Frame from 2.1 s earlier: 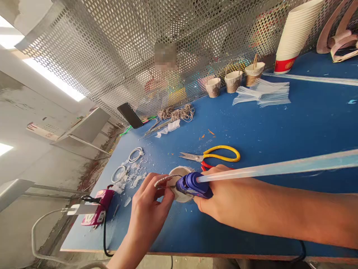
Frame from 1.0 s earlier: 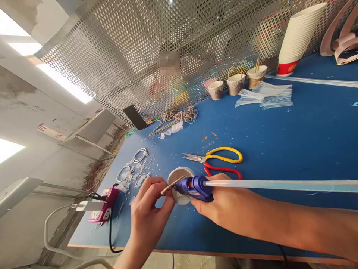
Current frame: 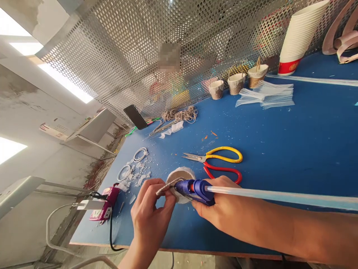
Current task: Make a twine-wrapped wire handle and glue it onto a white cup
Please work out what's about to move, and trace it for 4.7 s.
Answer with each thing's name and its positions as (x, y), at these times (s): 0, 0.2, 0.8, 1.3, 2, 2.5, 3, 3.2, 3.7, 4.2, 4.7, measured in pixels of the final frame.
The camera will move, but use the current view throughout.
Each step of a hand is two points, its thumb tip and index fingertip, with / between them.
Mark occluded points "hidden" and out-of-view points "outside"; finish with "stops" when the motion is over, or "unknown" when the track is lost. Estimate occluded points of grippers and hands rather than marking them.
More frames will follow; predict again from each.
blue hot glue gun: (196, 191) (200, 191) (220, 152) (199, 149) (201, 150) (202, 149) (202, 147) (199, 147) (203, 151) (201, 152) (199, 152)
twine-wrapped white cup: (181, 185) (181, 185) (181, 185) (181, 185) (184, 178) (181, 173) (178, 176) (178, 180) stops
twine-wrapped wire handle: (166, 187) (161, 185) (164, 181) (173, 178) (176, 174) (182, 160) (180, 152) (179, 152) (179, 156) (177, 156) (175, 160)
left hand: (166, 190)/(170, 192) (163, 189)/(167, 190) (161, 185)/(166, 183) (170, 174)/(175, 171) (174, 168)/(179, 158) (173, 165)/(176, 156) (172, 166)/(174, 154) (173, 168)/(175, 158) (173, 170)/(177, 167) (169, 175)/(177, 164) (178, 189)/(179, 169)
right hand: (195, 199)/(199, 207) (199, 202)/(199, 211) (204, 169)/(214, 180) (189, 165)/(189, 166) (190, 165)/(191, 165) (191, 161)/(191, 160) (190, 162)/(191, 161) (188, 163)/(190, 161) (189, 168)/(190, 162) (189, 163)/(191, 161) (188, 163)/(189, 161)

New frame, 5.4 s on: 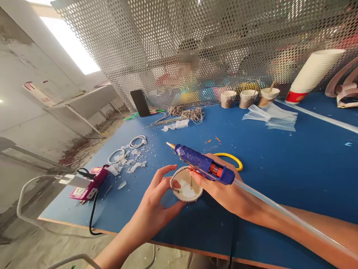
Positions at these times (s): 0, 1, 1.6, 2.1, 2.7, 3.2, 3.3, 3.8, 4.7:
blue hot glue gun: (205, 164) (201, 174) (206, 163) (211, 157) (212, 154) (223, 142) (224, 144) (223, 151) (218, 150)
twine-wrapped white cup: (187, 185) (187, 188) (190, 181) (190, 182) (191, 184) (184, 160) (184, 161) (189, 171) (194, 175)
twine-wrapped wire handle: (175, 175) (173, 182) (181, 173) (185, 171) (188, 167) (181, 148) (182, 148) (187, 156) (194, 169)
left hand: (180, 198)/(179, 192) (178, 200)/(177, 201) (187, 195)/(183, 198) (188, 200)/(182, 172) (194, 176)/(199, 167) (174, 156)/(176, 154) (173, 157)/(176, 154) (177, 168)/(181, 170) (183, 175)/(187, 180)
right hand: (194, 172)/(193, 171) (198, 178)/(196, 177) (197, 169)/(196, 168) (197, 166)/(193, 165) (196, 164)/(194, 162) (208, 150)/(207, 152) (210, 152)/(211, 158) (214, 166)/(212, 163) (204, 166)/(206, 161)

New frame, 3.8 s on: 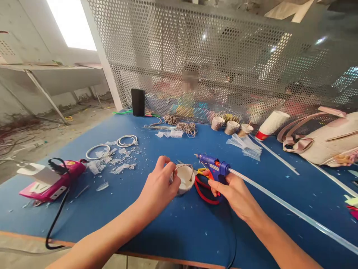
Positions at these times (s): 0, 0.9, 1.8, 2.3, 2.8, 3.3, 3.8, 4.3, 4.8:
blue hot glue gun: (216, 167) (213, 165) (230, 169) (236, 176) (234, 171) stops
twine-wrapped white cup: (184, 179) (188, 184) (187, 182) (184, 182) (185, 183) (187, 187) (186, 188) (182, 191) (185, 191)
twine-wrapped wire handle: (185, 165) (190, 178) (184, 176) (180, 176) (185, 176) (190, 183) (189, 186) (188, 178) (189, 177)
left hand: (173, 175)/(176, 178) (179, 183)/(181, 188) (177, 180)/(177, 187) (176, 181)/(176, 187) (177, 193)/(180, 190) (181, 199)/(185, 193) (178, 196)/(180, 192) (184, 180)/(188, 179) (185, 181)/(187, 181)
right hand: (208, 178)/(205, 176) (200, 177)/(200, 173) (234, 178)/(227, 171) (245, 186)/(237, 174) (194, 178)/(190, 176) (200, 176)/(194, 181) (201, 177)/(194, 181) (197, 173)/(193, 178) (196, 173)/(193, 178)

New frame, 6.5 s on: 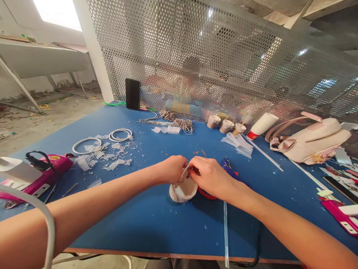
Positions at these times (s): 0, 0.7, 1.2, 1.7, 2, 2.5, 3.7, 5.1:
twine-wrapped white cup: (183, 189) (183, 189) (184, 190) (186, 190) (186, 189) (190, 190) (190, 194) (184, 171)
twine-wrapped wire handle: (184, 172) (185, 172) (184, 173) (186, 173) (191, 177) (190, 174) (195, 175) (187, 159)
left hand: (180, 177)/(184, 179) (181, 178)/(183, 181) (181, 176)/(182, 182) (186, 176)/(187, 181) (186, 178)/(191, 180) (191, 178)/(192, 182) (186, 177)/(190, 181) (177, 162)/(176, 163)
right hand: (193, 168)/(190, 174) (195, 169)/(191, 174) (194, 169)/(191, 174) (195, 170)/(193, 176) (195, 171)/(192, 175) (196, 177)/(190, 169) (199, 180)/(186, 172) (197, 175)/(190, 165)

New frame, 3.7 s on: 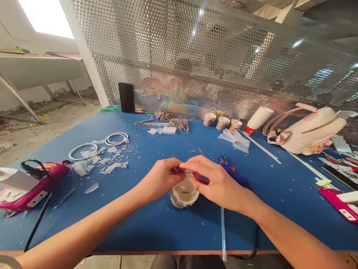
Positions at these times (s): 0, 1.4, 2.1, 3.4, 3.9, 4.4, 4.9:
twine-wrapped white cup: (185, 192) (179, 171) (178, 172) (180, 176) (181, 179) stops
twine-wrapped wire handle: (189, 173) (181, 158) (178, 157) (178, 163) (176, 165) (177, 168) (178, 168)
left hand: (181, 176)/(185, 179) (172, 162)/(171, 163) (172, 160)/(171, 162) (172, 167)/(174, 169) (174, 169)/(176, 166) (172, 170)/(175, 169) (173, 170)/(174, 171)
right hand: (193, 178)/(180, 171) (192, 173)/(184, 164) (183, 169)/(181, 173) (185, 171)/(181, 169) (179, 165)/(173, 168) (181, 168)/(177, 172) (185, 168)/(180, 172)

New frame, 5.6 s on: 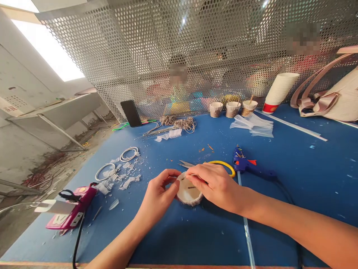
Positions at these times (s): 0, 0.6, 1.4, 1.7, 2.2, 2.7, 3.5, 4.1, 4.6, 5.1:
twine-wrapped wire handle: (185, 176) (184, 176) (183, 177) (184, 177) (181, 179) (182, 168) (183, 163) (182, 172) (177, 174) (183, 167)
left hand: (179, 180)/(183, 178) (180, 184)/(185, 178) (181, 184)/(186, 178) (180, 187)/(185, 179) (180, 182)/(184, 181) (178, 179)/(179, 181) (178, 177)/(179, 182) (175, 181)/(182, 184) (167, 200)/(182, 182) (180, 199)/(182, 186)
right hand: (191, 176)/(186, 182) (191, 175)/(187, 181) (189, 177)/(185, 182) (188, 175)/(183, 179) (185, 178)/(180, 183) (185, 179)/(179, 170) (188, 171)/(190, 179) (189, 179)/(198, 193) (187, 178)/(191, 191) (193, 175)/(188, 179)

